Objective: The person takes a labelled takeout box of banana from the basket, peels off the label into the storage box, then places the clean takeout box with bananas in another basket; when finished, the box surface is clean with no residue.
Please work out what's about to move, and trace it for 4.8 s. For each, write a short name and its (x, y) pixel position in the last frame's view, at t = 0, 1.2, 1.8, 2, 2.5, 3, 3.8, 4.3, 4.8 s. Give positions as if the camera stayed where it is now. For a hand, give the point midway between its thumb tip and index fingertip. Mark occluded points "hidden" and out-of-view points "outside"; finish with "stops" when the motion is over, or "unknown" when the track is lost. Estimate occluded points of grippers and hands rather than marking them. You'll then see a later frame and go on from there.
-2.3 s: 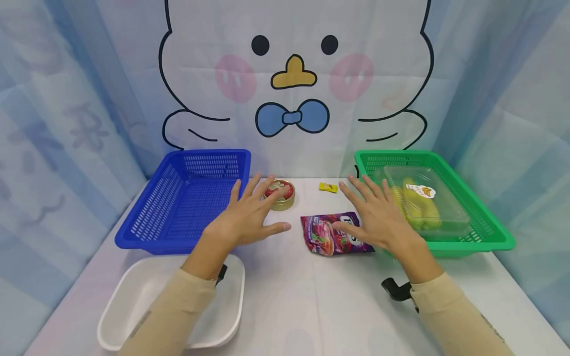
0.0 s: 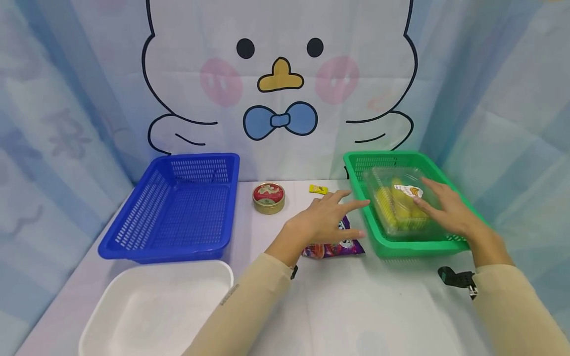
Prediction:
clear plastic takeout box of bananas: (403, 202) (403, 202) (403, 200) (404, 200) (410, 196) (411, 191) (408, 180) (380, 194) (347, 216)
white banana label sticker: (409, 191) (409, 191) (403, 191) (405, 191) (409, 185) (415, 177) (415, 164) (385, 175) (349, 195)
left hand: (368, 218) (384, 230) (383, 233) (383, 233) (383, 235) (378, 242) (334, 206) (293, 176) (278, 166)
right hand: (419, 188) (427, 191) (429, 192) (430, 191) (434, 187) (442, 180) (443, 169) (412, 172) (376, 185)

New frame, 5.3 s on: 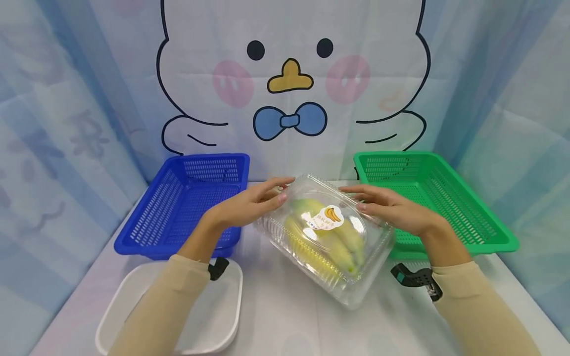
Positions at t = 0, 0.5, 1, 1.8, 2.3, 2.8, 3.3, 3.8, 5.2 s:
clear plastic takeout box of bananas: (326, 237) (316, 245) (309, 244) (320, 252) (318, 270) (318, 275) (318, 284) stops
white banana label sticker: (327, 218) (318, 230) (312, 231) (323, 241) (319, 258) (318, 263) (318, 272) stops
left hand: (292, 188) (283, 202) (271, 213) (285, 231) (284, 249) (285, 256) (284, 265) (283, 264) (315, 273)
right hand: (352, 198) (342, 207) (354, 210) (369, 236) (364, 250) (363, 254) (362, 263) (361, 260) (355, 274)

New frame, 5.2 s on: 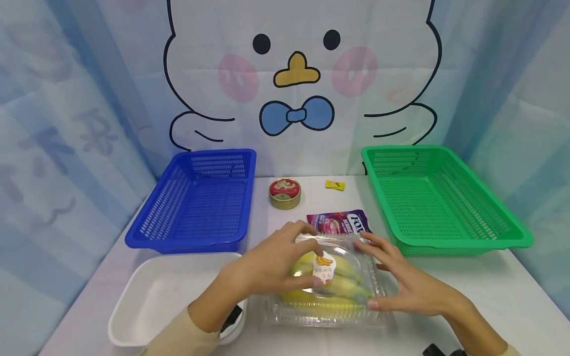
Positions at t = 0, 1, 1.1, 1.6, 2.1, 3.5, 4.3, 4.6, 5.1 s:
white banana label sticker: (324, 266) (329, 268) (329, 268) (327, 263) hidden (244, 240) (212, 260) (198, 270) (176, 274)
left hand: (322, 268) (327, 277) (326, 277) (323, 274) (308, 252) (236, 251) (203, 267) (192, 275) (174, 280)

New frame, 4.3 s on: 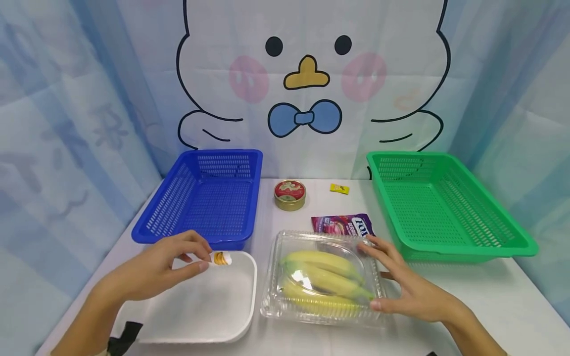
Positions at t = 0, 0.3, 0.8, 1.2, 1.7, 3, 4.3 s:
white banana label sticker: (221, 258) (206, 267) (183, 271) (187, 275) (193, 279) (195, 288) (191, 289)
left hand: (212, 264) (200, 272) (180, 277) (187, 281) (195, 285) (197, 295) (196, 277)

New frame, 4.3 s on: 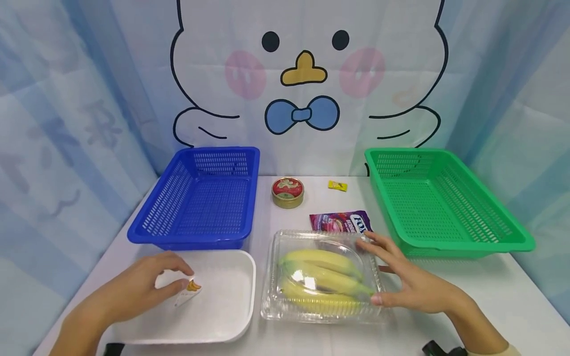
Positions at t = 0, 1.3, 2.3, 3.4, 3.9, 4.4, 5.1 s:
clear plastic takeout box of bananas: (322, 276) (322, 276) (324, 277) (330, 278) (331, 277) (335, 270) (326, 246)
left hand: (194, 277) (260, 249) (293, 271) (298, 277) (298, 272) (297, 260) (285, 243)
right hand: (366, 266) (366, 265) (369, 264) (375, 273) (377, 272) (388, 266) (381, 246)

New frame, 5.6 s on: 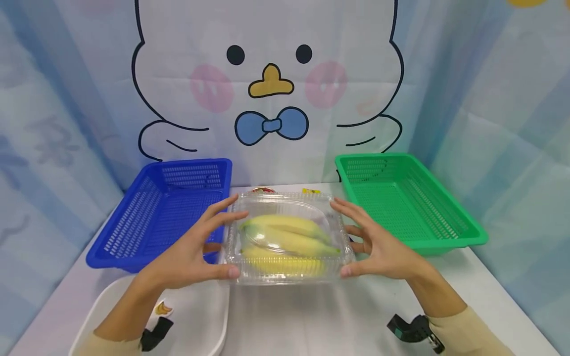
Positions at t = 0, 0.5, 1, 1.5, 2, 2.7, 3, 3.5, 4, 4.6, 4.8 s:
clear plastic takeout box of bananas: (286, 238) (272, 223) (252, 207) (221, 196) (183, 195) (166, 202) (165, 205) (166, 210) (171, 215) (172, 218) (173, 219)
left hand: (247, 240) (232, 223) (210, 208) (178, 191) (147, 188) (134, 200) (143, 208) (146, 214) (151, 218) (143, 214) (144, 218)
right hand: (336, 235) (321, 219) (299, 204) (269, 191) (230, 187) (208, 193) (203, 197) (206, 207) (208, 209) stops

